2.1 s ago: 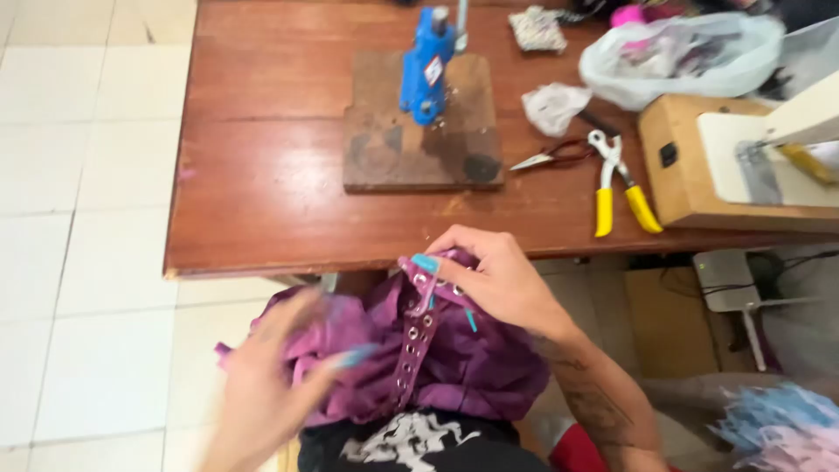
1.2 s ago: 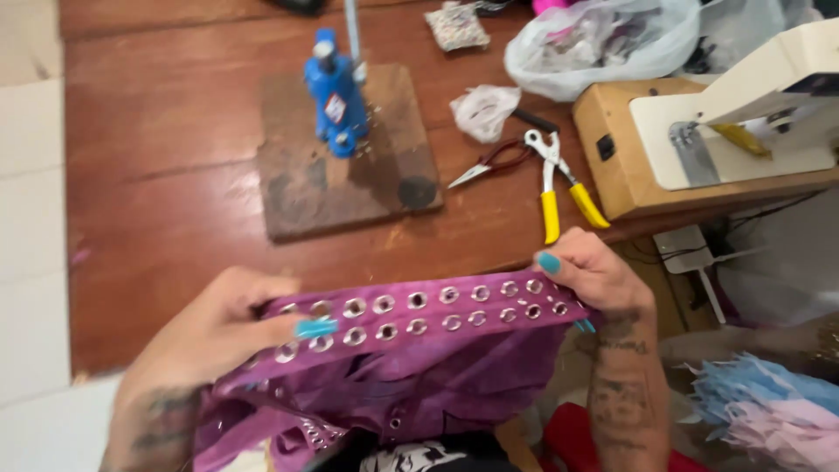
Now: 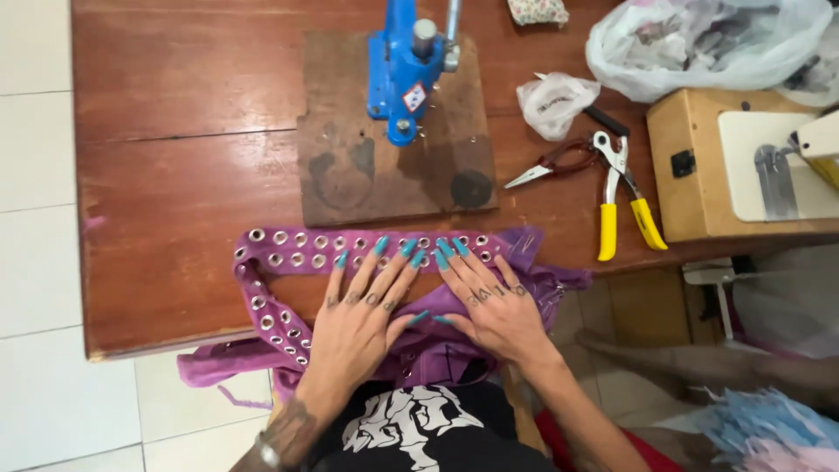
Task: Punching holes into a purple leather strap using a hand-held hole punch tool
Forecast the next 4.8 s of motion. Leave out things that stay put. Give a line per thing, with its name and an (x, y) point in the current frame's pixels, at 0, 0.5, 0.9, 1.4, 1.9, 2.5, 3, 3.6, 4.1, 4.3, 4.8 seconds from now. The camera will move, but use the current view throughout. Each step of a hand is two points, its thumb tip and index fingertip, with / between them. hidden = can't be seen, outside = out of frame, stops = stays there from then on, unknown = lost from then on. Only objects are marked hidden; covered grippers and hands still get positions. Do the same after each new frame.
purple garment with eyelet strap: (380, 269) (379, 259) (378, 259) (389, 256) (401, 253) (368, 261) (368, 261) (368, 261) (377, 263) (379, 259) (387, 260)
yellow-handled hole punch pliers: (620, 190) (620, 190) (620, 190) (620, 190) (620, 190) (728, 274) (454, 343) (448, 326) (461, 353) (453, 345) (526, 299)
left hand: (416, 318)/(415, 264) (437, 284)/(441, 243) (439, 301)/(443, 248) (338, 291)/(329, 258) (362, 288)/(358, 262) (398, 311)/(403, 288) (440, 290)/(460, 283) (429, 247)/(458, 248) (389, 303)/(387, 252) (396, 305)/(388, 253) (418, 278)/(409, 244)
right hand: (440, 316)/(443, 267) (457, 289)/(458, 257) (454, 276)/(460, 232) (606, 178)/(611, 157) (615, 195)/(667, 195) (680, 270)/(694, 299) (459, 390)/(455, 324) (488, 381)/(480, 386) (459, 401)/(433, 390) (448, 391)/(429, 388) (517, 326)/(497, 311)

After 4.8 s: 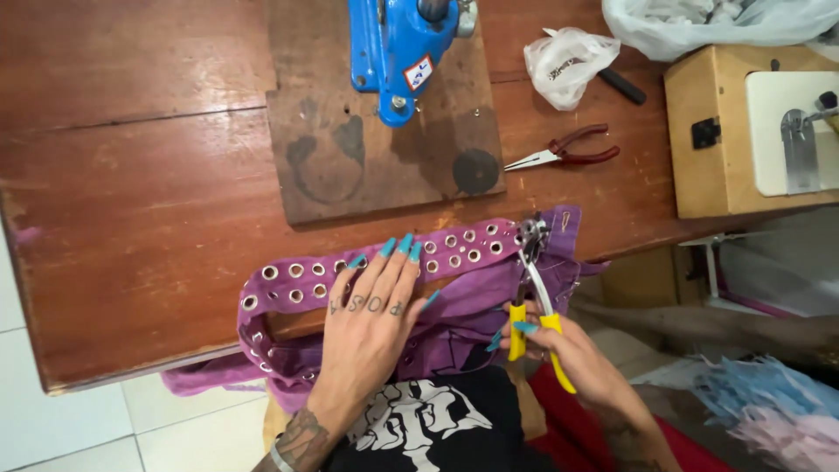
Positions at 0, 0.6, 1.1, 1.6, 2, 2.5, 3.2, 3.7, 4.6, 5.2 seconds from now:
purple garment with eyelet strap: (391, 275) (424, 274) (445, 276) (459, 269) (449, 273) (447, 275) (442, 273) (440, 274) (439, 280) (442, 282)
yellow-handled hole punch pliers: (535, 295) (524, 320) (579, 304) (521, 347) (505, 329) (500, 321) (494, 308) (492, 309) (489, 317) (475, 326)
left hand: (427, 294)/(416, 259) (435, 261)/(421, 262) (467, 275)/(461, 257) (467, 259)/(465, 247) (447, 276)/(440, 246) (451, 283)/(439, 248) (442, 278)/(434, 256) (439, 277)/(436, 256) (423, 292)/(410, 280) (425, 289)/(419, 298)
right hand: (531, 332)/(507, 314) (520, 366)/(494, 347) (575, 354)/(543, 359) (509, 406)/(489, 386) (496, 386)/(480, 350) (489, 370)/(476, 343) (482, 353)/(466, 344) (479, 354)/(466, 350) (473, 356)/(480, 380) (466, 371)/(446, 367)

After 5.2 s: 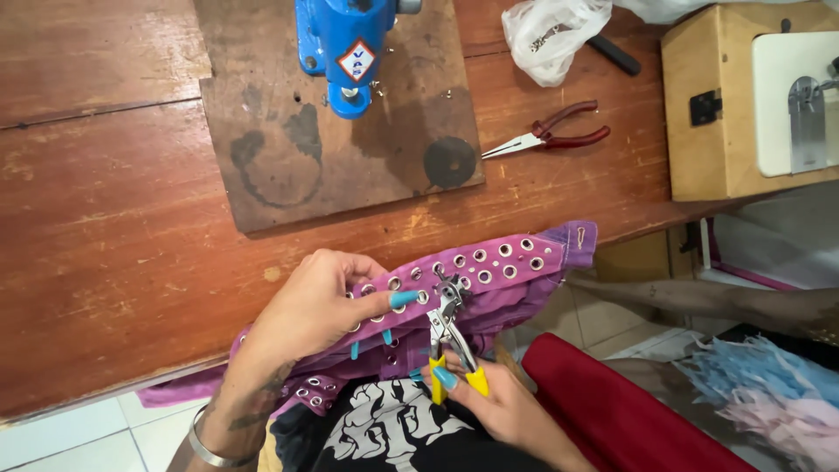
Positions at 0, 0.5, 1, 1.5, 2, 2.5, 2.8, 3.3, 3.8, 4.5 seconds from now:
purple garment with eyelet strap: (413, 291) (412, 286) (411, 284) (411, 286) (403, 293) (397, 291) (399, 288) (399, 288) (402, 288) (386, 289)
yellow-handled hole punch pliers: (450, 338) (448, 331) (448, 330) (449, 332) (435, 342) (431, 337) (430, 335) (433, 335) (448, 323) (435, 346)
left hand: (394, 300)/(386, 312) (396, 295)/(382, 310) (394, 295)/(371, 318) (386, 311)/(379, 318) (397, 309)/(386, 317) (395, 301)/(378, 319) (390, 302)/(382, 314) (390, 303)/(383, 316) (368, 317)/(356, 322) (353, 314)/(354, 300)
right hand: (443, 382)/(424, 374) (443, 369)/(429, 378) (443, 362)/(432, 374) (430, 358)/(435, 387) (431, 387)/(417, 382) (425, 371)/(411, 379) (423, 371)/(411, 377) (426, 371)/(417, 376) (428, 349)/(438, 374) (429, 382)/(425, 390)

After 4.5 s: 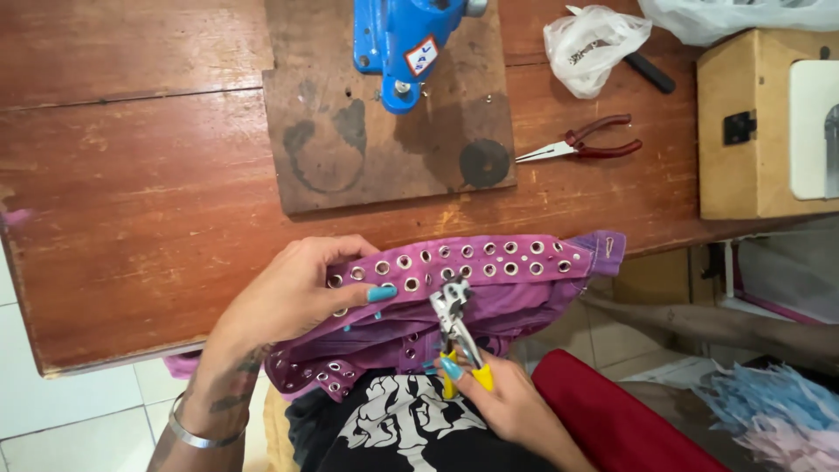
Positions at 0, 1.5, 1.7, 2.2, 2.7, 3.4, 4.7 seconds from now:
purple garment with eyelet strap: (422, 273) (428, 275) (427, 275) (432, 278) (432, 278) (427, 281) (439, 288)
left hand: (390, 292)/(390, 281) (393, 303)/(393, 285) (392, 303)/(392, 287) (411, 288)/(385, 292) (409, 292)/(385, 306) (426, 303)/(391, 273) (430, 309)/(406, 320)
right hand: (451, 372)/(445, 380) (442, 358)/(435, 375) (439, 358)/(423, 371) (449, 368)/(444, 376) (445, 367)/(432, 361) (444, 366)/(443, 380) (497, 413)/(425, 380)

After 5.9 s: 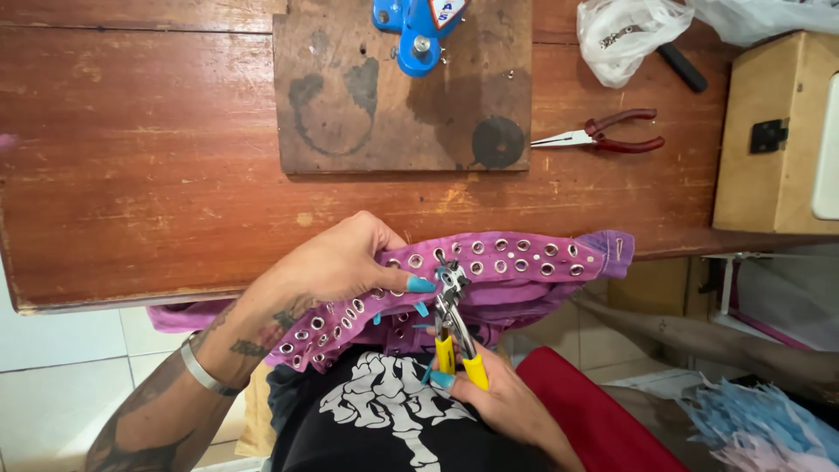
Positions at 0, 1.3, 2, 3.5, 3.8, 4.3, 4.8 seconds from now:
purple garment with eyelet strap: (427, 271) (423, 272) (414, 276) (404, 284) (399, 287) stops
yellow-handled hole punch pliers: (452, 328) (462, 315) (440, 332) (434, 338) (433, 335) (435, 335) (440, 333)
left hand: (433, 291)/(413, 299) (418, 296)/(399, 301) (414, 303)/(386, 310) (400, 316)/(389, 321) (394, 318)/(365, 323) (392, 317)/(384, 320) (398, 316)/(371, 322)
right hand: (449, 385)/(433, 370) (436, 346)/(439, 350) (431, 364)/(423, 359) (421, 374)/(407, 359) (420, 374)/(424, 375) (420, 371)/(424, 373) (419, 361)/(423, 366)

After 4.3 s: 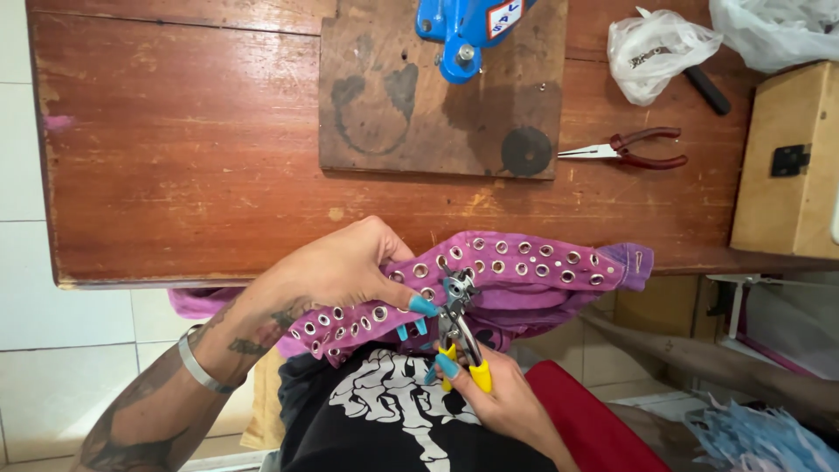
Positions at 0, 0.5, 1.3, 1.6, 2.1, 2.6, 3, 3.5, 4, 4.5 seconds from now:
left hand: (427, 309)/(420, 312) (435, 308)/(410, 312) (429, 312)/(395, 302) (428, 315)/(431, 301) (425, 319)/(429, 306) (436, 319)/(444, 296) (432, 314)/(449, 290) (414, 328)/(410, 318) (411, 313)/(411, 307) (417, 321)/(405, 316)
right hand: (444, 367)/(445, 370) (442, 358)/(444, 363) (447, 375)/(440, 367) (447, 372)/(429, 371) (446, 372)/(430, 359) (446, 371)/(438, 379) (451, 372)/(443, 366) (443, 353)/(446, 360) (438, 372)/(422, 357) (436, 370)/(428, 363)

